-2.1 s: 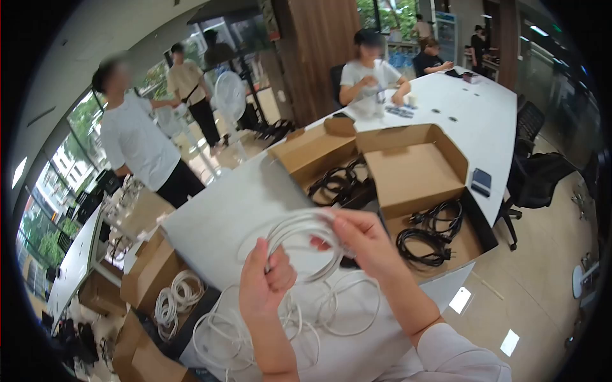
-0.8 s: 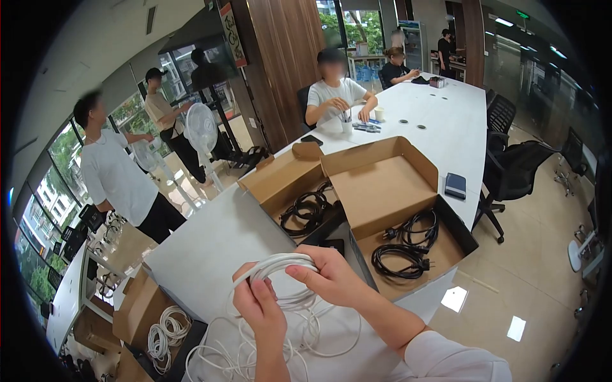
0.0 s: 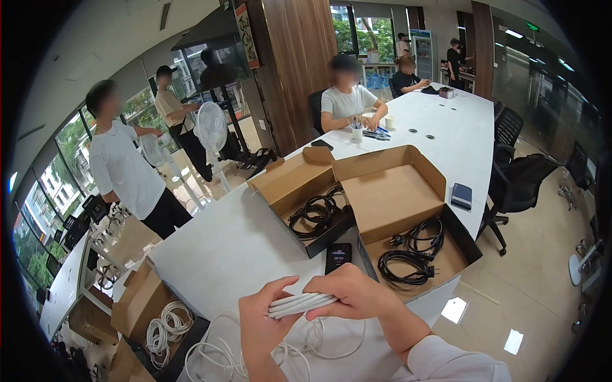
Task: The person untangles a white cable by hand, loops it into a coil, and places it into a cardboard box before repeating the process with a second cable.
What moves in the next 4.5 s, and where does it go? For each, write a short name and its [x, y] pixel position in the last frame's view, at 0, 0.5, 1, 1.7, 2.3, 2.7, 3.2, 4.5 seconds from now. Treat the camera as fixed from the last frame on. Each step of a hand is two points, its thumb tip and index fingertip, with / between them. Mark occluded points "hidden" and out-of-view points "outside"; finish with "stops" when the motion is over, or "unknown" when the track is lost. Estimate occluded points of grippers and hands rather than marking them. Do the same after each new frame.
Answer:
coiled white cable: [300, 305] [295, 290] [291, 291] [273, 272] [239, 271] [262, 274] [270, 273] [281, 281]
left hand: [306, 305]/[291, 280] [248, 315]/[280, 303] [247, 320]/[279, 311] [221, 271]/[244, 293] [192, 277]/[211, 291] [211, 267]/[231, 289] [220, 261]/[237, 284] [230, 264]/[251, 285]
right hand: [307, 317]/[308, 297] [302, 296]/[302, 281] [311, 287]/[298, 285] [302, 272]/[309, 236] [301, 261]/[288, 248] [313, 259]/[300, 244] [312, 260]/[298, 244] [316, 278]/[285, 263]

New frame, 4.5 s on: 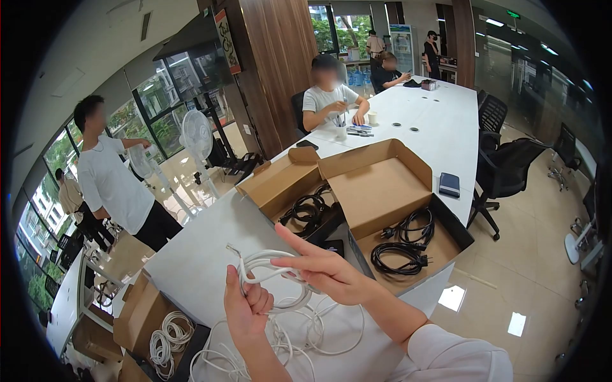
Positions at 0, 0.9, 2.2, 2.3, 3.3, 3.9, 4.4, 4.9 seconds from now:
coiled white cable: [274, 279] [273, 279] [279, 278] [280, 277] [281, 274] [285, 284] [283, 279] [287, 275]
left hand: [224, 266]/[246, 286] [227, 267]/[248, 290] [270, 277]/[267, 267] [272, 275]/[257, 255] [273, 271]/[278, 270] [280, 280]/[279, 281] [278, 276]/[279, 279] [279, 274]/[267, 251]
right hand: [308, 273]/[277, 260] [307, 283]/[289, 295] [287, 269]/[281, 248] [287, 267]/[283, 248] [287, 270]/[280, 239] [312, 254]/[291, 261] [290, 276]/[282, 260] [288, 261]/[293, 245]

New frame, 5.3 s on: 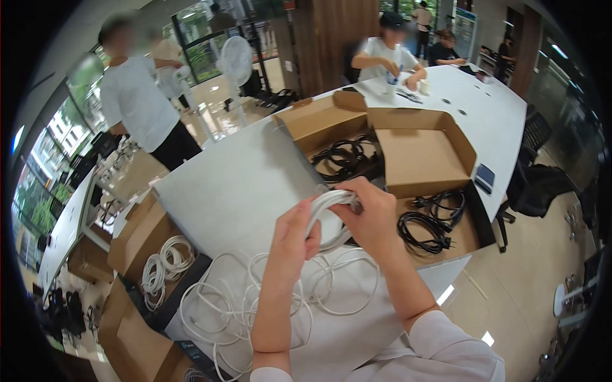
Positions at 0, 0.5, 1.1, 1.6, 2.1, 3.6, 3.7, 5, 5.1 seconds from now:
coiled white cable: [331, 219] [321, 225] [315, 232] [315, 220] [339, 191] [315, 214] [310, 229] [290, 343] [288, 340]
left hand: [302, 200]/[326, 196] [305, 210]/[320, 202] [311, 226]/[309, 209] [298, 197]/[300, 182] [308, 196]/[323, 184] [199, 252]/[222, 235] [194, 285]/[211, 263] [277, 352]/[263, 340] [272, 348]/[258, 337]
right hand: [330, 204]/[342, 190] [325, 212]/[325, 189] [325, 223]/[313, 199] [322, 211]/[315, 191] [359, 167]/[350, 157] [348, 184]/[339, 189] [347, 198]/[333, 203] [327, 342]/[324, 332] [325, 338]/[322, 326]

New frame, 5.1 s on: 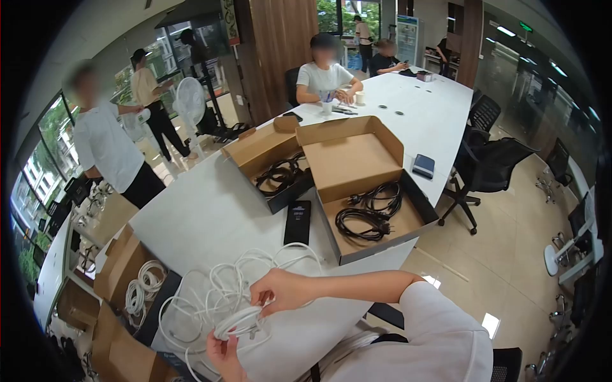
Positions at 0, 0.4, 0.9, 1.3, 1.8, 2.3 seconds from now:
coiled white cable: [240, 324] [238, 313] [196, 308] [138, 281] [128, 287] [139, 280]
left hand: [232, 336]/[219, 328] [226, 334]/[216, 326] [237, 342]/[233, 339] [245, 346]/[243, 341] [249, 347]/[245, 342] [251, 348]/[246, 342]
right hand: [266, 315]/[261, 304] [261, 309]/[252, 298] [223, 305]/[211, 293] [164, 287]/[155, 283] [146, 294]/[141, 288] [142, 278]/[139, 276]

